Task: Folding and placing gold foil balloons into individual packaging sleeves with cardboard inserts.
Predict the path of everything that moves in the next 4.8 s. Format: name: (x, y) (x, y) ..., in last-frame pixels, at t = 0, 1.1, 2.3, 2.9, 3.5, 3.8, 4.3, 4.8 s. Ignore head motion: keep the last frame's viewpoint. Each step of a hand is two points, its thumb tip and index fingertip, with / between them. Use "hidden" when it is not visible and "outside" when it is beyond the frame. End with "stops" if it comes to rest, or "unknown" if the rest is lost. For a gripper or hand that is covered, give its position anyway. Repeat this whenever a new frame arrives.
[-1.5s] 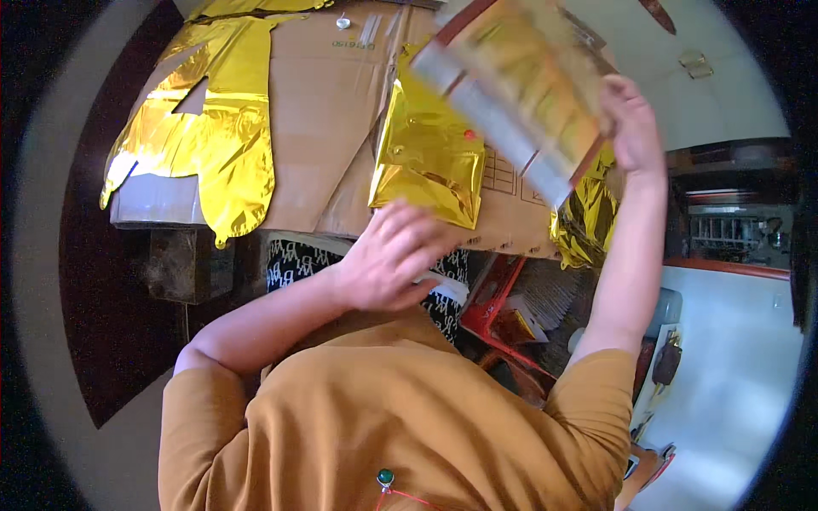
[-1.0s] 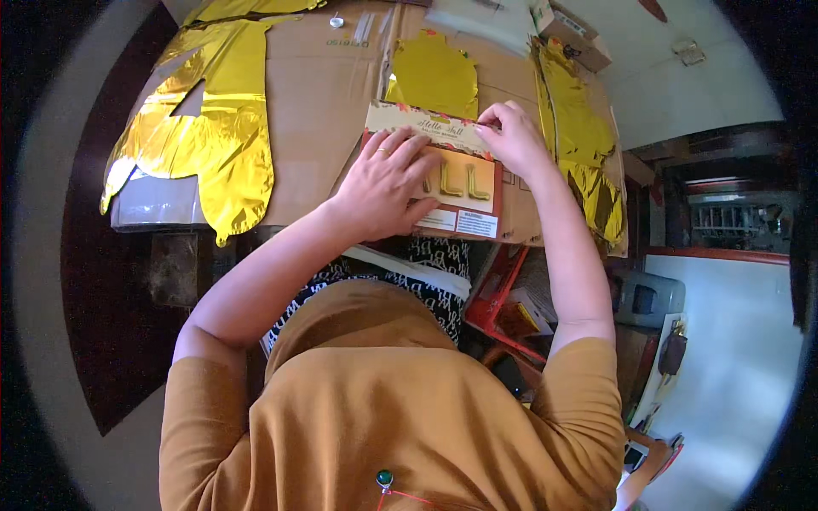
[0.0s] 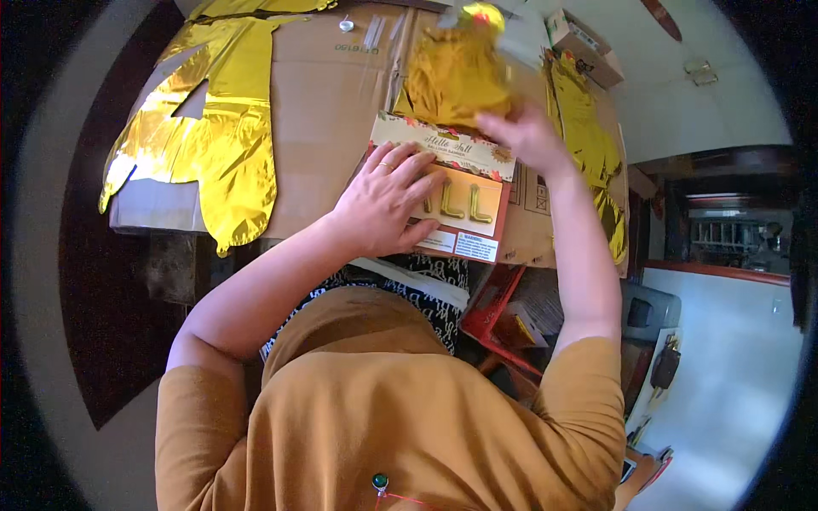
printed Hello Fall insert card with white back: (441, 188) (432, 202) (551, 214) (468, 223) (443, 223) (429, 213) (472, 232) (589, 238)
folded gold foil balloon: (455, 77) (426, 196) (550, 201) (472, 208) (443, 206) (439, 198) stops
left hand: (432, 220)/(444, 172) (421, 191)/(428, 131) (404, 111)/(428, 102) (432, 188)/(421, 131) (447, 227)/(436, 155) (431, 220)/(437, 147) stops
right hand: (476, 125)/(467, 104) (413, 178)/(445, 127) (526, 265)/(522, 239) (454, 322)/(435, 326) (451, 195)/(474, 145) (502, 226)/(518, 217) (527, 273)/(511, 273) (616, 277)/(612, 265)

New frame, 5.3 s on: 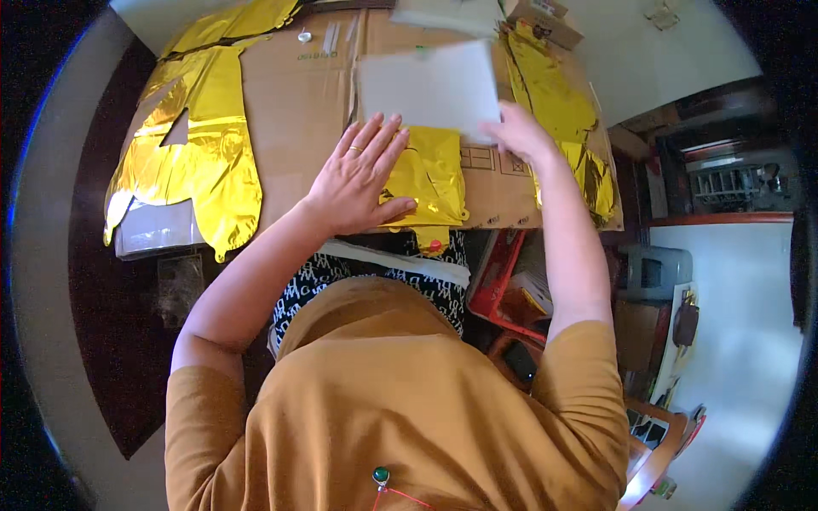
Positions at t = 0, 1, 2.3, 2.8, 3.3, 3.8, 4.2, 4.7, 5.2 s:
printed Hello Fall insert card with white back: (428, 96) (404, 172) stops
folded gold foil balloon: (415, 178) (402, 163) (407, 161) (420, 149) (427, 147) stops
left hand: (412, 200)/(403, 129) (366, 175)/(362, 107) (351, 161)/(366, 140) (358, 151)/(374, 129) (374, 150)/(383, 133) (372, 157)/(379, 139) (372, 158)/(380, 140) (370, 153)/(378, 137) (380, 117)/(378, 100)
right hand: (479, 124)/(478, 120) (423, 164)/(435, 115) (430, 210)/(410, 183) (447, 179)/(427, 160) (457, 173)/(433, 156) (428, 190)/(410, 164) (416, 194)/(396, 170) (414, 200)/(394, 176) (420, 192)/(398, 170)

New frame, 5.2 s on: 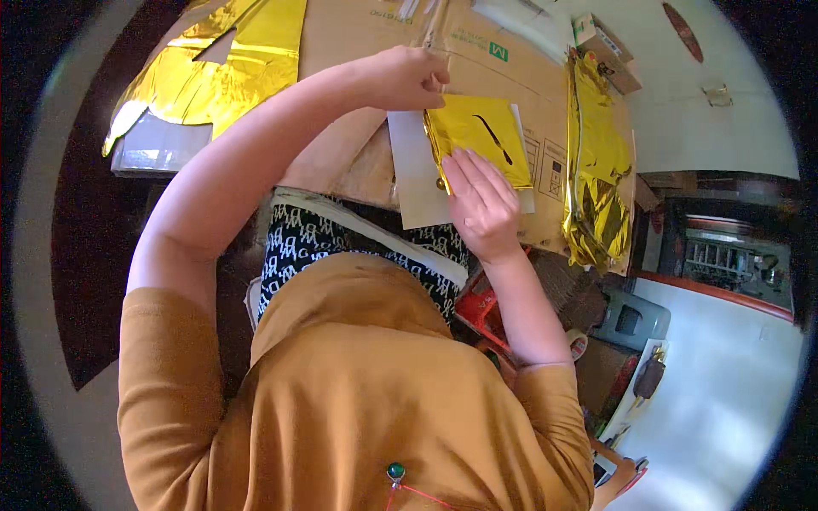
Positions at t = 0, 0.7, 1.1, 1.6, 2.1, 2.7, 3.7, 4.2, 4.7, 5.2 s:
folded gold foil balloon: (479, 143) (482, 147) (478, 146) (468, 150) (463, 154) stops
left hand: (440, 99)/(441, 81) (442, 111)/(441, 100) (436, 110)/(432, 99) (421, 122)/(426, 102) (403, 124)/(420, 92) (406, 123)/(421, 81) (395, 135)/(407, 120) (417, 169)/(423, 120) (417, 195)/(428, 116) (456, 181)/(454, 106)
right hand: (460, 186)/(448, 157) (463, 191)/(454, 166) (458, 192)/(454, 166) (448, 201)/(441, 174) (435, 209)/(430, 183) (417, 177)/(410, 140) (412, 178)/(408, 146) (415, 181)/(411, 146) (428, 218)/(428, 161) (411, 249)/(421, 192)

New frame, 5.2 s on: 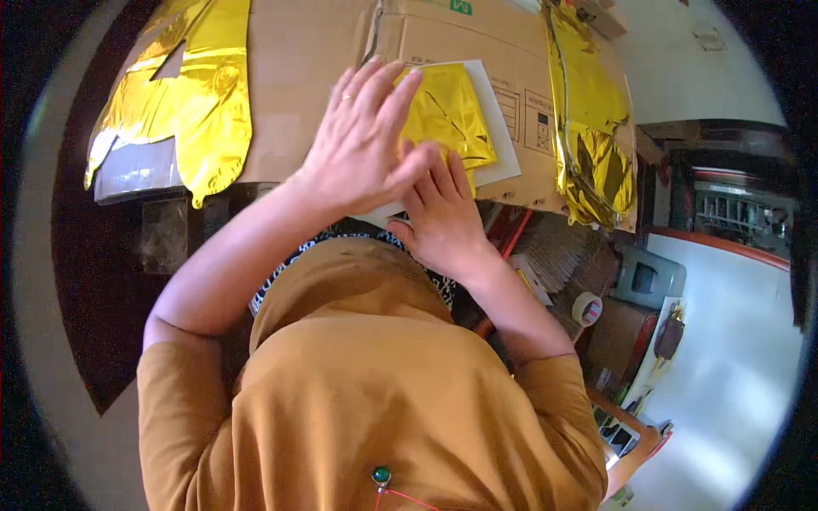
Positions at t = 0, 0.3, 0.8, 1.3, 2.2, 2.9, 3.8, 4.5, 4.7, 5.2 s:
printed Hello Fall insert card with white back: (428, 138) (428, 138) (428, 138) (428, 138) (428, 138) (428, 138) (428, 138) (463, 122) stops
folded gold foil balloon: (437, 123) (428, 124) (427, 125) (429, 128) (420, 125) (421, 123) (421, 127) (465, 114) (471, 119) (452, 117)
left hand: (426, 147)/(410, 68) (446, 158)/(399, 84) (443, 158)/(404, 86) (442, 158)/(405, 86) (440, 161)/(407, 84) (435, 158)/(406, 85) (448, 153)/(403, 79) (435, 123)/(400, 46) (468, 118)/(457, 49) (453, 139)/(441, 68)
right hand: (394, 226)/(394, 165) (399, 222)/(403, 162) (429, 214)/(436, 155) (446, 214)/(474, 149) (392, 132)/(412, 73) unknown

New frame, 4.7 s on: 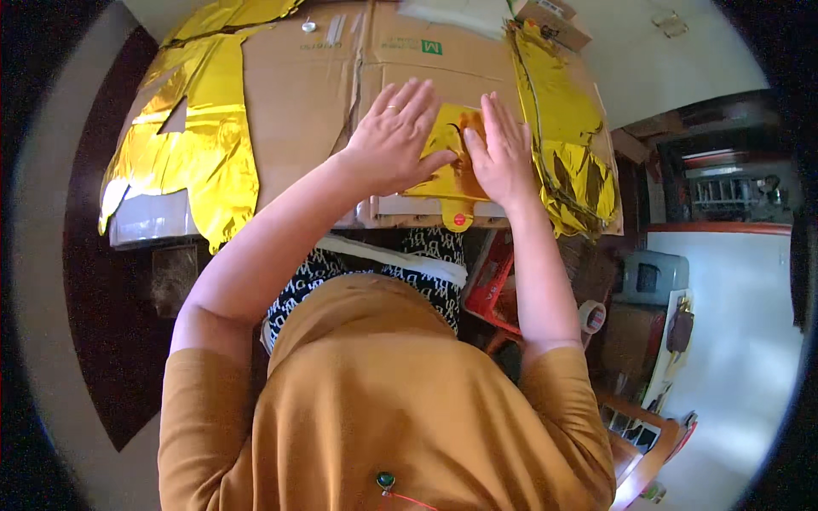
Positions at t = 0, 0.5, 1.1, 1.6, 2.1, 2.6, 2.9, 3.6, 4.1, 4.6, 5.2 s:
folded gold foil balloon: (450, 153) (434, 154) (449, 170) (443, 154) (443, 153) (448, 153) (449, 154) (448, 154) (448, 135) (455, 137) (448, 151)
small white ribbon roll: (308, 27) (308, 27) (301, 26) (475, 131) (473, 165) (476, 161) (513, 180) (431, 135) (431, 135) (431, 135) hidden
left hand: (446, 154)/(429, 91) (436, 174)/(418, 110) (450, 179)/(433, 119) (442, 174)/(422, 117) (400, 204)/(424, 175) (398, 141)/(421, 128) (409, 126)/(408, 118) (415, 116)/(406, 107) (419, 117)/(408, 111) (417, 119)/(415, 108) (399, 146)/(422, 132)
right hand: (460, 134)/(485, 95) (449, 149)/(472, 111) (322, 32)/(323, 23) (480, 138)/(482, 134) (479, 167)/(479, 156) (478, 162)/(481, 155) (513, 182)/(515, 173) (467, 228)/(466, 211) (466, 141)/(473, 135) (440, 158)/(460, 143) (486, 170)/(492, 150)

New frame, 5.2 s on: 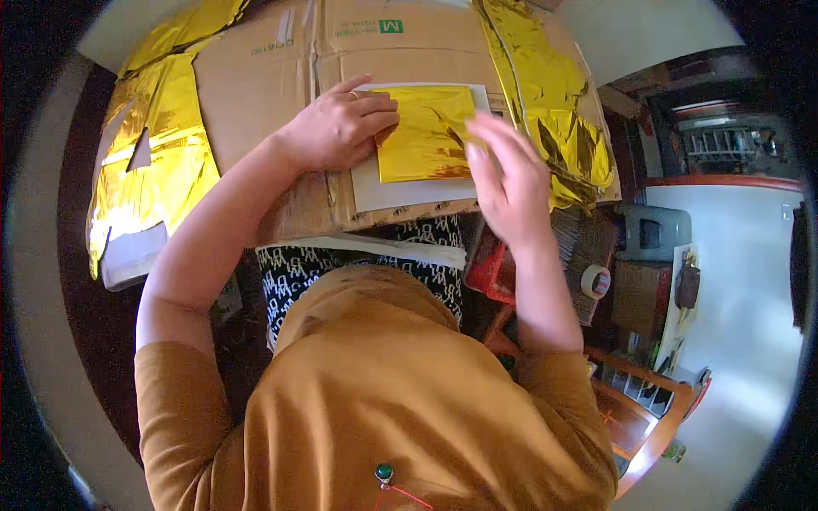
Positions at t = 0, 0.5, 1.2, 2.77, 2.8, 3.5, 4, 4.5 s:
printed Hello Fall insert card with white back: (421, 146) (421, 146) (421, 146) (421, 146) (421, 146) (453, 211) (391, 244) (414, 197)
folded gold foil balloon: (426, 134) (423, 144) (426, 146) (418, 171) (415, 181) (460, 217) (408, 229) (428, 191)
clear plastic packaging sleeve: hidden hidden hidden (396, 42) (394, 53) (387, 96) (385, 96) (327, 89)
left hand: (373, 135)/(396, 117) (439, 157)/(416, 92) (427, 170)/(397, 101) (330, 60)/(344, 41) (332, 68)/(346, 50) (347, 126)/(342, 123) (357, 139)/(364, 126) (343, 141)/(359, 130)
right hand: (466, 153)/(471, 129) (428, 142)/(447, 96) (428, 149)/(454, 102) (414, 129)/(434, 87) (415, 136)/(435, 93) (484, 245)/(477, 230) (452, 233)/(439, 222) (447, 221)/(446, 196)

